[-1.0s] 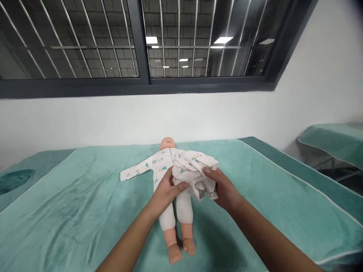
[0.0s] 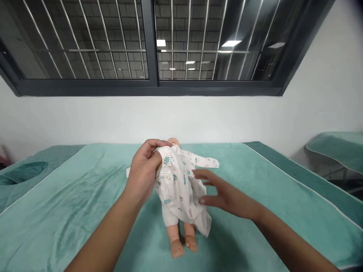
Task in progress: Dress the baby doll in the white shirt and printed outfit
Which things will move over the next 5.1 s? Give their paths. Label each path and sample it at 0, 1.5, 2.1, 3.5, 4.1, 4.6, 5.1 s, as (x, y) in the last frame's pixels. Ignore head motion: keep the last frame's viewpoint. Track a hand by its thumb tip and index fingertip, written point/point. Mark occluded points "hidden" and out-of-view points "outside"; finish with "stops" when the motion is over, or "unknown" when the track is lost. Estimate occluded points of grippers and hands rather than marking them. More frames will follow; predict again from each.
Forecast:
white printed baby pants: (180, 190) (191, 214) (189, 203) (184, 267) (189, 244) (189, 236) (187, 222)
baby doll: (177, 185) (177, 185) (177, 185) (177, 185) (180, 183) (180, 179) (180, 176)
left hand: (168, 152)/(166, 147) (177, 148)/(174, 156) (178, 159)/(180, 154) (187, 230)/(189, 231) (190, 215)/(189, 210) (195, 223)/(196, 206) (188, 192)/(190, 191)

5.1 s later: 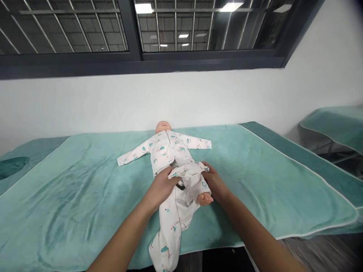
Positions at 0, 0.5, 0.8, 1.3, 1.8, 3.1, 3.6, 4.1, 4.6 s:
white printed baby pants: (179, 206) (180, 201) (181, 204) (177, 206) (173, 215) (171, 210) (173, 202) (173, 227) (171, 223)
left hand: (179, 177)/(182, 175) (178, 169)/(177, 169) (179, 185)/(177, 188) (165, 191)/(164, 196) (179, 182)/(177, 180) (166, 182)/(170, 178) (162, 175)/(166, 171) (161, 220)/(163, 211) (160, 213)/(162, 206)
right hand: (198, 174)/(197, 168) (202, 167)/(199, 165) (203, 169)/(201, 168) (203, 173)/(204, 169) (180, 193)/(176, 183) (170, 197)/(163, 185) (167, 197)/(161, 187) (168, 206)/(170, 204) (165, 207)/(169, 202)

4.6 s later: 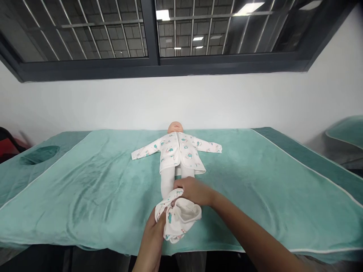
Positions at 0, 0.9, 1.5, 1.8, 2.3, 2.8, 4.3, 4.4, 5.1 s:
white printed baby pants: (179, 216) (176, 196) (175, 193) (175, 193) (175, 193) (174, 201) (177, 178) (177, 176) (179, 172)
white printed baby shirt: (178, 151) (178, 151) (176, 146) (175, 143) (175, 149) (176, 141) stops
left hand: (169, 205)/(170, 200) (165, 175)/(163, 174) (171, 163)/(167, 154) (173, 158)/(175, 154) (151, 167)/(151, 166) (163, 181)/(159, 182) (166, 145)/(167, 147) (165, 142)/(165, 145) (165, 143)/(165, 149)
right hand: (174, 201)/(178, 197) (181, 176)/(182, 175) (183, 160)/(184, 158) (190, 149)/(192, 154) (200, 166)/(202, 168) (189, 184)/(193, 184) (189, 154)/(191, 158) (190, 150)/(190, 154) (188, 141)/(191, 147)

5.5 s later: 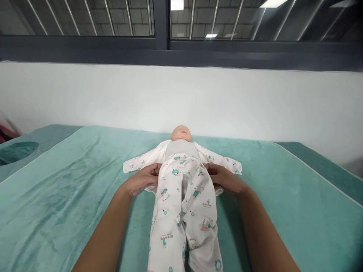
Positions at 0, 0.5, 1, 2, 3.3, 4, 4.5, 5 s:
white printed baby pants: (184, 208) (183, 207) (183, 210) (179, 207) (183, 196) stops
baby doll: (183, 175) (182, 174) (182, 174) (179, 176) (182, 168) stops
left hand: (161, 184)/(168, 174) (164, 173)/(166, 166) (166, 167)/(160, 167) (164, 153)/(161, 158) (167, 173)/(170, 158) (172, 163)/(172, 157) (169, 160)/(166, 158) (164, 159)/(165, 157)
right hand: (203, 179)/(203, 177) (200, 171)/(200, 170) (196, 168)/(202, 170) (194, 161)/(197, 165) (197, 165)/(193, 160) (195, 165)/(190, 158) (191, 167)/(189, 162) (196, 159)/(194, 156)

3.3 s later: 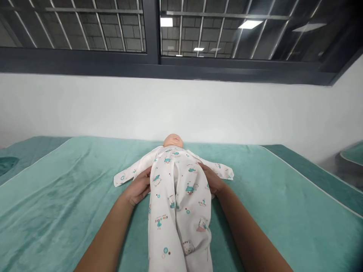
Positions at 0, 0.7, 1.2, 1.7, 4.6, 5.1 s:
white printed baby pants: (179, 206) (179, 204) (175, 204) (177, 204) (178, 226) (175, 226)
baby doll: (177, 177) (177, 176) (175, 175) (175, 175) (174, 189) (174, 189)
left hand: (162, 183)/(165, 167) (166, 172)/(166, 166) (163, 169)/(161, 168) (159, 169)/(160, 166) (154, 184)/(157, 183) (155, 186)/(157, 185)

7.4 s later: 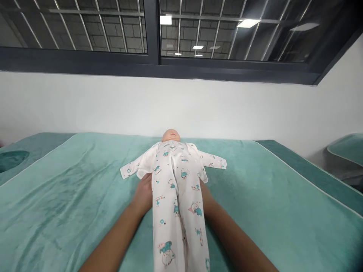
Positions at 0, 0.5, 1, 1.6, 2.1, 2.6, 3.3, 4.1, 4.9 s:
white printed baby pants: (179, 206) (183, 209) (184, 208) (179, 210) (178, 213) stops
white printed baby shirt: (172, 154) (172, 154) (172, 154) (172, 154) (175, 163) (176, 164) (173, 168) (174, 172) (176, 173)
left hand: (161, 185)/(164, 188) (154, 203)/(163, 204) unknown
right hand: (182, 187)/(179, 176) (203, 191)/(196, 189) (212, 196)/(202, 194) (196, 208)/(185, 205) (214, 178)/(214, 175) (213, 166)/(207, 167) (180, 155)/(181, 160) (177, 147)/(180, 150) (177, 143)/(177, 146)

